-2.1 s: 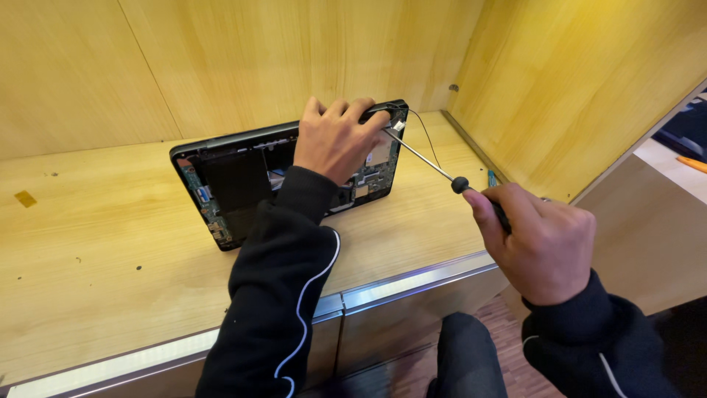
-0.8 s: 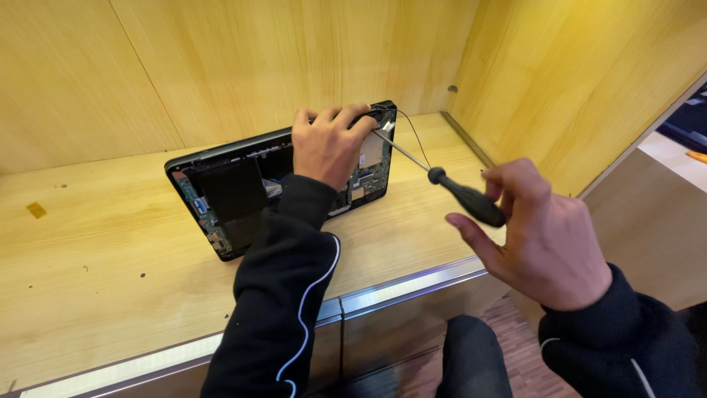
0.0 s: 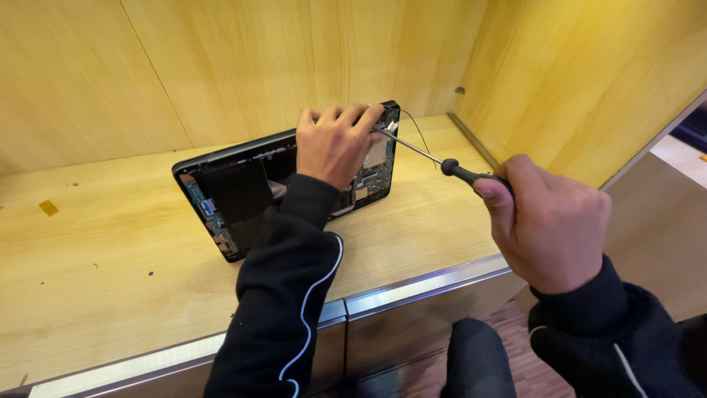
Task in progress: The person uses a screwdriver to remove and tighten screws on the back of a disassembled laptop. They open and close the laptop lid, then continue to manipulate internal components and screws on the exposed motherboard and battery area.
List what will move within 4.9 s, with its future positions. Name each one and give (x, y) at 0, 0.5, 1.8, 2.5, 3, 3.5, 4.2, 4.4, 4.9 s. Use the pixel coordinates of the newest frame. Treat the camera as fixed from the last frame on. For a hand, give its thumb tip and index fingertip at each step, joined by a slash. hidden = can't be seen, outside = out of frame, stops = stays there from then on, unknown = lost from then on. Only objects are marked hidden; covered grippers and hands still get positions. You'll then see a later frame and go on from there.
long black-handled screwdriver: (447, 166) (450, 178) (463, 173) (452, 179) (458, 186) (450, 181) (443, 165) (435, 172) (442, 177)
left hand: (379, 135)/(376, 112) (369, 131)/(378, 107) (364, 125)/(374, 119) (373, 134)/(373, 96) (370, 127)/(377, 113) (355, 123)/(365, 129) (375, 134)/(366, 106) stops
right hand: (482, 184)/(514, 194) (451, 216)/(497, 179) (485, 173)/(519, 206) (467, 212)/(491, 177) (474, 207)/(491, 181) (446, 217)/(475, 173) (496, 188)/(485, 176) (446, 201)/(466, 183) (461, 196)/(482, 205)

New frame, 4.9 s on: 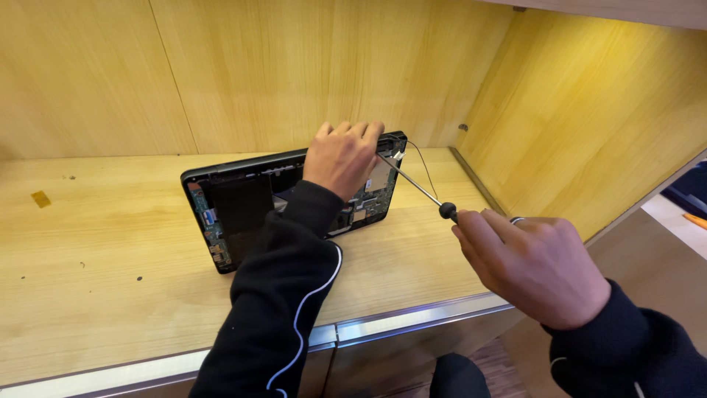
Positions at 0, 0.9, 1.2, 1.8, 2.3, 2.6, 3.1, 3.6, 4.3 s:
black ASUS laptop: (293, 200) (289, 201) (289, 198) (288, 199) (292, 198) (285, 196) (307, 216) (358, 268) (346, 267)
long black-handled screwdriver: (444, 208) (440, 234) (443, 218) (449, 223) (507, 260) (462, 234) (427, 230) stops
left hand: (377, 157)/(372, 134) (369, 156)/(369, 142) (371, 160)/(372, 129) (372, 160)/(374, 133) (378, 159)/(368, 141) (349, 179)/(341, 145) (333, 222)/(322, 200) (290, 290)/(325, 269) (369, 362)/(333, 288)
right hand: (461, 227)/(481, 238) (459, 244)/(450, 264) (455, 236)/(455, 228) (472, 236)/(459, 244) (527, 286)/(524, 295) (472, 262)/(476, 248) (437, 259)/(439, 241) (430, 241)/(376, 239) (369, 302)/(385, 253)

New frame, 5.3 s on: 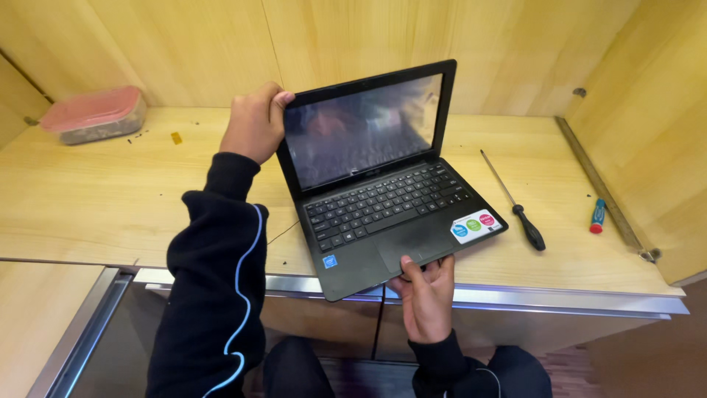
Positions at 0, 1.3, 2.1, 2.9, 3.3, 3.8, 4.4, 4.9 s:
black ASUS laptop: (381, 193) (389, 204) (375, 204) (382, 216) (381, 221) (379, 209) (388, 189) (390, 202)
left hand: (287, 91)/(285, 109) (305, 191)/(301, 211) (280, 160)/(279, 148) (287, 215)/(301, 195) (318, 290)/(317, 255) (330, 261)/(303, 205) (307, 158)/(271, 154) (324, 141)/(311, 152)
right hand: (404, 259)/(427, 241) (416, 264)/(439, 246) (452, 266)/(464, 224) (433, 273)/(467, 236) (460, 273)/(467, 232) (447, 264)/(456, 221) (502, 157)/(515, 151) (465, 154)/(465, 146)

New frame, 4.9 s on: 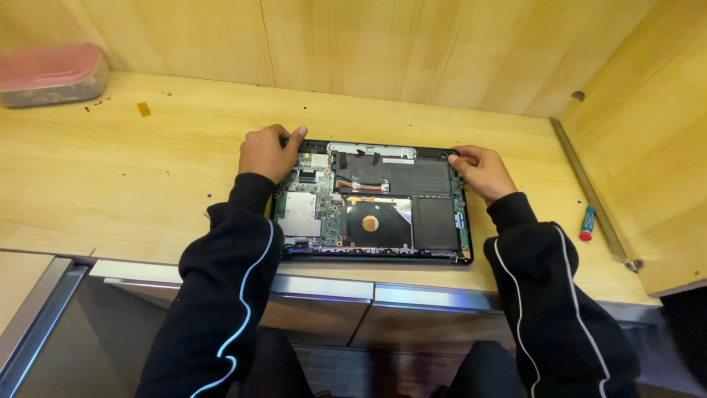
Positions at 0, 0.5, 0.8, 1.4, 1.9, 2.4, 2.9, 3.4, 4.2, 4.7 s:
black ASUS laptop: (370, 202) (374, 218) (377, 220) (382, 226) (369, 234) (371, 218) stops
long black-handled screwdriver: (513, 216) (513, 216) (513, 216) (513, 216) (513, 216) (513, 216) (513, 216) (513, 216) (561, 232) (521, 216)
left hand: (305, 131)/(290, 142) (267, 221)/(275, 204) (352, 238)/(351, 217) (377, 218)/(367, 180) (366, 184)/(369, 173) (429, 262)/(430, 211) (432, 269)/(440, 224) (372, 238)/(374, 205) (290, 224)/(279, 200) (425, 263)/(430, 252)
right hand: (451, 157)/(453, 149) (462, 185)/(460, 168) (444, 269)/(464, 210) (442, 280)/(471, 230) (436, 280)/(456, 228) (438, 271)/(461, 243) (438, 277)/(462, 260) (503, 248)/(530, 230) (641, 223)/(625, 214) (616, 208)/(590, 201)

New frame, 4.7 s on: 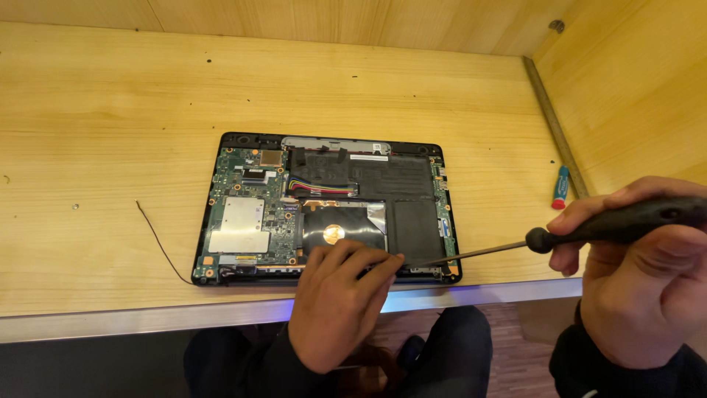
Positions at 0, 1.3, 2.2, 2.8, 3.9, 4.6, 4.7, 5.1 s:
black ASUS laptop: (329, 210) (329, 210) (329, 210) (322, 206) (323, 202) (324, 196) stops
long black-handled screwdriver: (538, 241) (473, 272) (491, 332) (435, 249) (433, 258) (353, 261) (354, 266) (455, 240)
left hand: (392, 274)/(400, 259) (459, 249)/(464, 250) (478, 276)/(507, 260) (223, 250)/(224, 225) (218, 252)/(220, 228) (221, 243)/(222, 221) stops
right hand: (691, 230)/(627, 205) (487, 185)/(526, 170) (511, 276)/(519, 255) (505, 236)/(572, 237) (478, 264)/(577, 232) (446, 243)/(493, 255) (478, 212)/(500, 252) (518, 228)/(583, 258)

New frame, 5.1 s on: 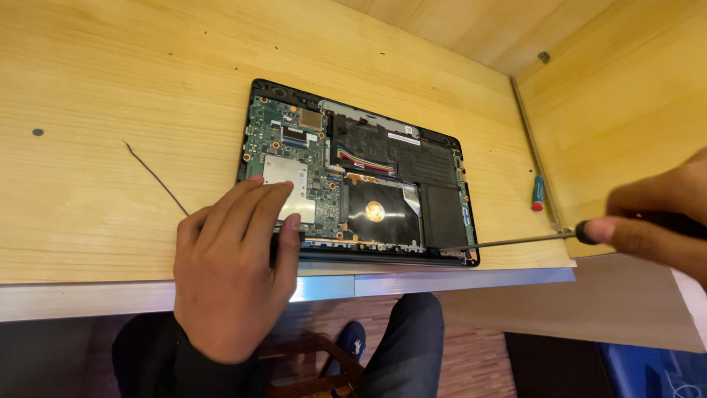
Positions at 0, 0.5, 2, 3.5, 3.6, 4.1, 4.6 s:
long black-handled screwdriver: (569, 234) (576, 263) (563, 242) (668, 290) (643, 276) (649, 288) (621, 278)
left hand: (290, 214)/(291, 190) (287, 218)/(288, 193) (305, 221)/(305, 197) (497, 201)/(500, 211) (499, 199)/(501, 210) (482, 245)/(481, 219) (469, 257)/(488, 246)
right hand: (585, 229)/(632, 258) (604, 265)/(630, 268) (603, 239)/(613, 222) (682, 311)/(676, 288) (657, 295)/(647, 280) (670, 308)/(663, 294) (646, 286)/(634, 276)

